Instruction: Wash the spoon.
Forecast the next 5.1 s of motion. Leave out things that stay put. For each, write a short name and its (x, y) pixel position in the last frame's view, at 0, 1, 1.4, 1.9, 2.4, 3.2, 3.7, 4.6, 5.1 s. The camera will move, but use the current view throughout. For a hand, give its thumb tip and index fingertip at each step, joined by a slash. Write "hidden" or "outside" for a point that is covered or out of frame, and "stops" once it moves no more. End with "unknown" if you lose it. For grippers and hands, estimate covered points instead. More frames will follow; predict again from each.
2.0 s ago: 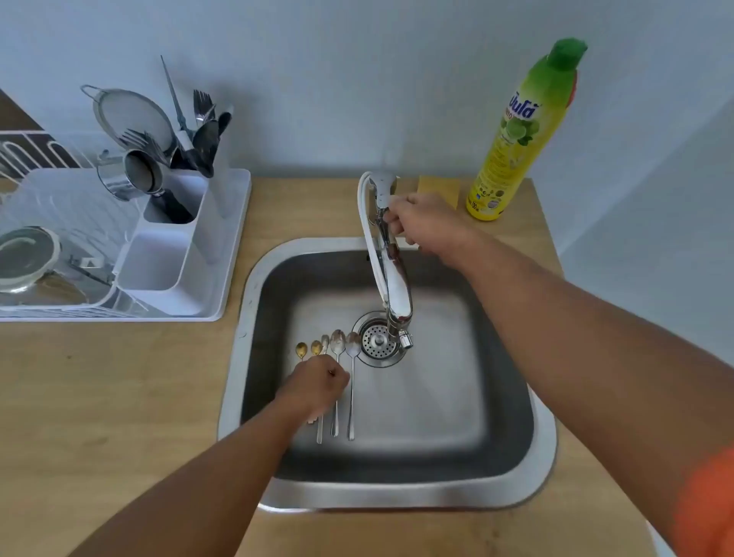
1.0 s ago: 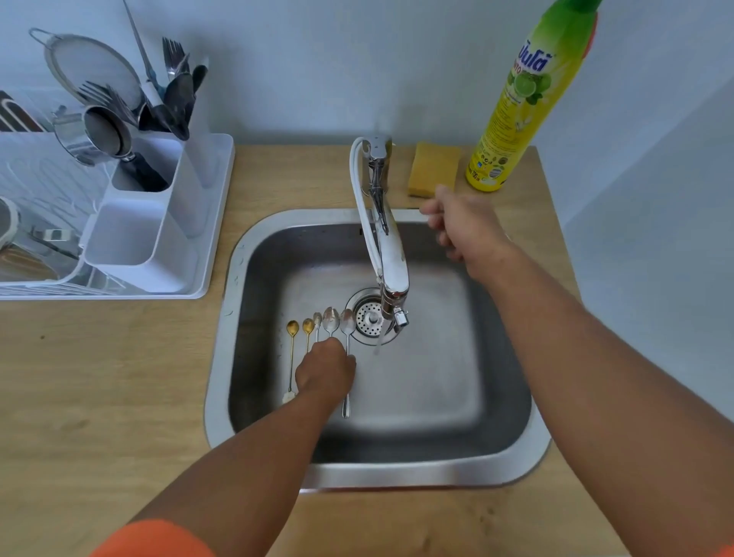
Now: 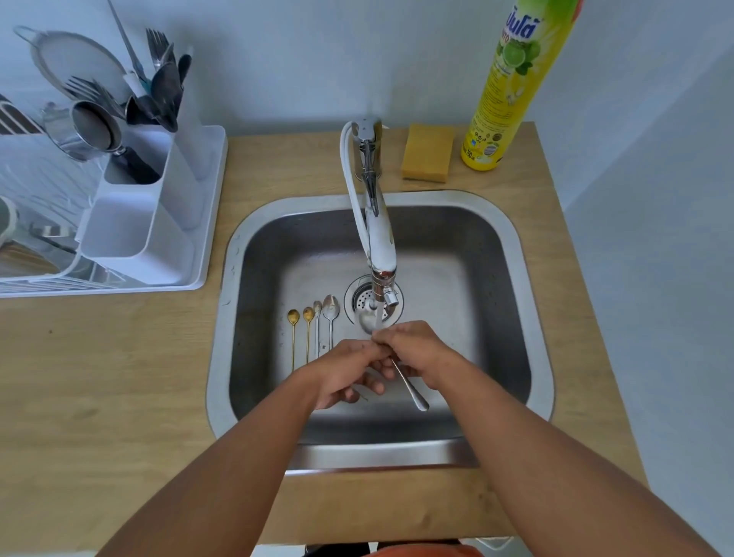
silver spoon: (393, 358) (405, 353) (408, 351) (418, 349) (411, 345) (411, 350) (404, 337) (412, 353) (409, 346)
left hand: (387, 346)/(389, 364) (380, 321)/(380, 318) (374, 306)/(379, 319) (366, 311)/(383, 317) (370, 297)/(380, 318) (379, 303)/(381, 307) (375, 313)/(394, 314) (365, 312)/(369, 315) (369, 305)/(374, 314)
right hand: (372, 334)/(375, 345) (386, 332)/(386, 343) (382, 333)/(387, 338) (396, 339)/(395, 340) (385, 332)/(386, 336) (393, 331)/(392, 339) (393, 331)/(391, 340) (391, 336)/(389, 345) (395, 334)/(396, 346)

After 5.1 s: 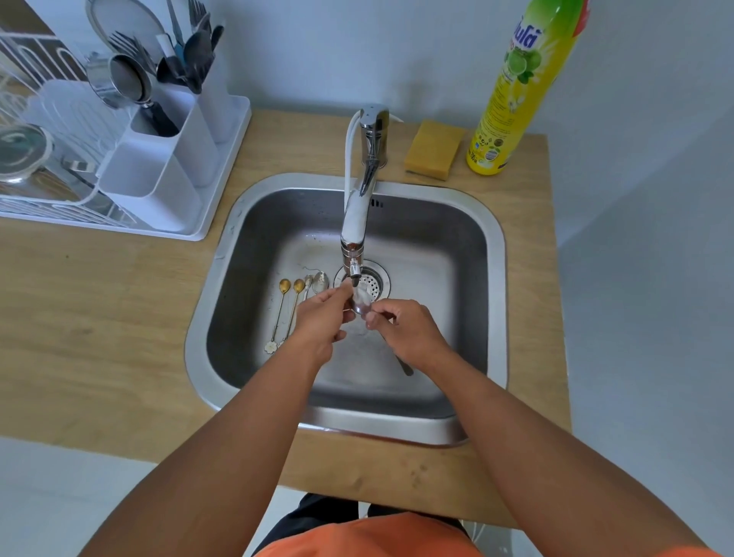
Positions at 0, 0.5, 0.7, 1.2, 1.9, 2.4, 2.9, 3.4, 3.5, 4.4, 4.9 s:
silver spoon: (378, 327) (368, 312) (364, 317) (355, 329) (354, 307) (357, 307) (356, 302) (387, 301) (392, 306) (394, 312) (396, 314)
silver spoon: (320, 287) (320, 287) (320, 287) (320, 287) (320, 287) (320, 287) (320, 287) (320, 287) (320, 287) (309, 303) (331, 315)
left hand: (350, 284)/(354, 293) (359, 300)/(350, 296) (353, 290)/(350, 298) (351, 318)/(358, 323) (345, 315)/(355, 324) (349, 311)/(362, 324) (350, 305)/(357, 318) (340, 332)/(347, 335) (332, 328)/(335, 335) (312, 310)/(307, 321) (329, 322)/(324, 335)
right hand: (369, 314)/(368, 326) (374, 312)/(365, 321) (373, 318)/(368, 332) (364, 300)/(356, 311) (370, 285)/(363, 290) (366, 293)/(358, 296) (362, 287)/(356, 287) (395, 288)/(384, 298) (400, 293)/(392, 304) (398, 298)/(403, 308) (398, 299)/(405, 308)

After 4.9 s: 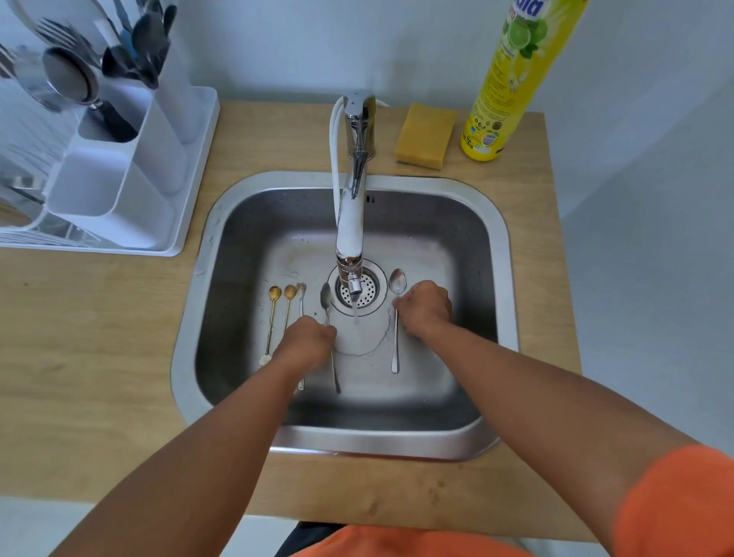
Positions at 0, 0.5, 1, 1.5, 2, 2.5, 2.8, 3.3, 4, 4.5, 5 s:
silver spoon: (331, 336) (365, 349) (376, 355) (388, 349) (381, 354) (380, 354) (385, 347) (380, 352) (382, 349) (383, 349) (385, 355)
left hand: (326, 329)/(322, 344) (363, 340)/(364, 352) (358, 303)/(350, 304) (345, 306)/(349, 305) (354, 292)/(363, 304) (362, 296)/(353, 304) (348, 302)/(360, 305) (348, 296)/(364, 301) (345, 297)/(345, 299) (344, 296)/(350, 300) (346, 295)/(356, 300)
right hand: (397, 298)/(404, 307) (356, 328)/(361, 332) (366, 327)/(372, 339) (369, 324)/(372, 334) (370, 326)/(372, 337) (363, 325)/(366, 335) (371, 322)/(373, 335) (365, 326)/(369, 337) (369, 321)/(371, 335) (370, 322)/(372, 336) (370, 328)/(371, 341)

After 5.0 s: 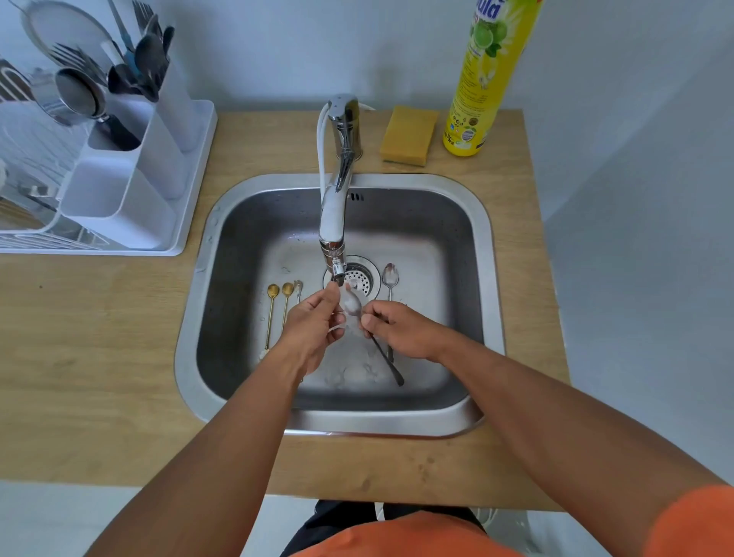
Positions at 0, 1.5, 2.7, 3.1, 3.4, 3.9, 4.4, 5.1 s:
silver spoon: (374, 339) (366, 340) (343, 298) (342, 317) (346, 315) (374, 300) (402, 312) (403, 311)
slim silver spoon: (298, 302) (298, 302) (298, 302) (298, 302) (298, 302) (298, 302) (298, 302) (283, 315)
left hand: (338, 287)/(348, 292) (332, 291)/(340, 297) (322, 314)/(338, 332) (348, 307)/(356, 318) (351, 305)/(361, 316) (336, 330)/(348, 341) (305, 323)/(300, 328) (309, 327)/(303, 344)
right hand: (362, 318)/(363, 330) (354, 325)/(353, 329) (354, 279)/(355, 280) (348, 293)/(345, 296) (345, 290)/(342, 293) (373, 280)/(376, 282) (409, 295)/(402, 300) (408, 292)/(410, 300)

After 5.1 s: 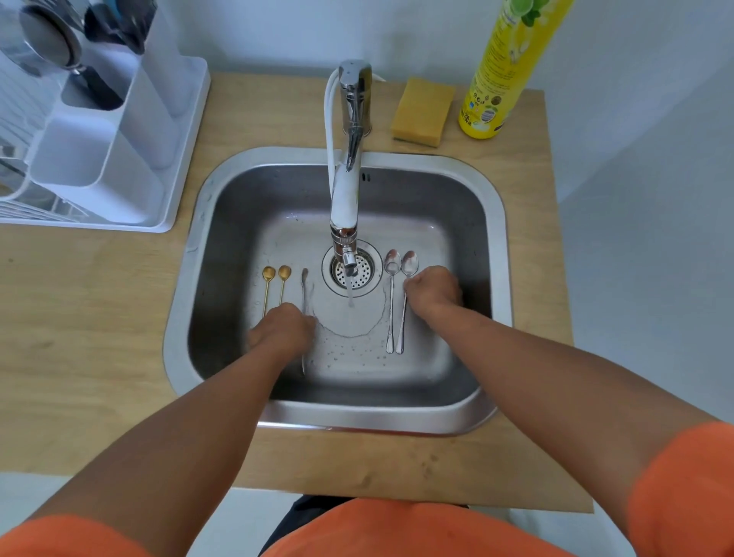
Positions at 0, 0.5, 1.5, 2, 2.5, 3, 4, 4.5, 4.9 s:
slim silver spoon: (304, 319) (346, 328) (376, 327) (391, 324) (382, 331) (385, 332) (390, 336) (390, 343) (386, 341)
left hand: (307, 313)/(300, 331) (339, 318)/(341, 326) (354, 270)/(358, 280) (331, 280)/(342, 279) (335, 273)/(347, 275) (338, 278)/(354, 278) (340, 286)/(352, 281) (337, 290)/(348, 285) (337, 277)/(353, 281)
right hand: (412, 280)/(413, 289) (353, 297)/(355, 304) (360, 303)/(361, 311) (359, 300)/(356, 309) (359, 300)/(358, 313) (361, 300)/(360, 314) (363, 305)/(363, 316) (368, 313)/(366, 324) (364, 306)/(362, 320)

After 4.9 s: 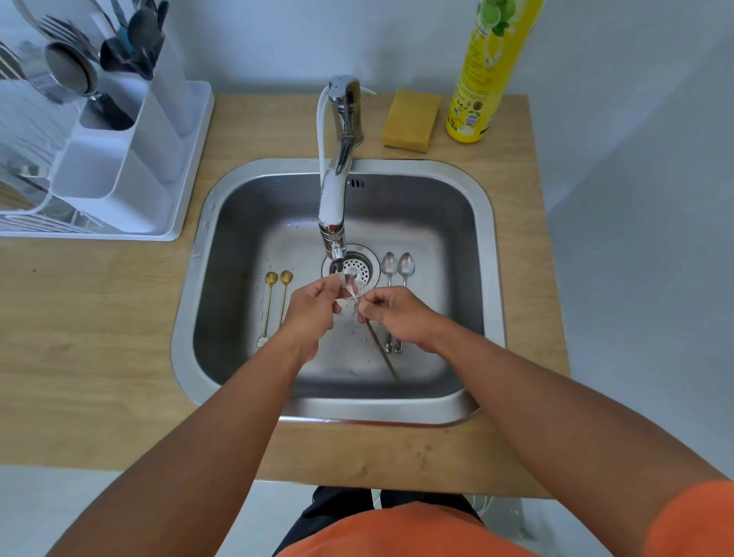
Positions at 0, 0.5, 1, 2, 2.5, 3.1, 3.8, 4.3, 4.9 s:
slim silver spoon: (370, 327) (369, 325) (368, 324) (351, 309) (340, 312) (351, 310) (412, 305) (419, 306) (399, 311)
left hand: (333, 277)/(350, 281) (345, 277)/(347, 279) (339, 280)/(350, 272) (347, 305)/(357, 319) (344, 296)/(350, 308) (350, 312)/(360, 320) (283, 311)/(272, 307) (282, 310)/(270, 317) (284, 313)/(279, 323)
right hand: (360, 305)/(359, 318) (359, 304)/(356, 312) (358, 302)/(356, 312) (362, 276)/(357, 284) (355, 280)/(347, 287) (358, 277)/(356, 284) (424, 281)/(417, 281) (423, 282)/(424, 282) (413, 286)/(418, 288)

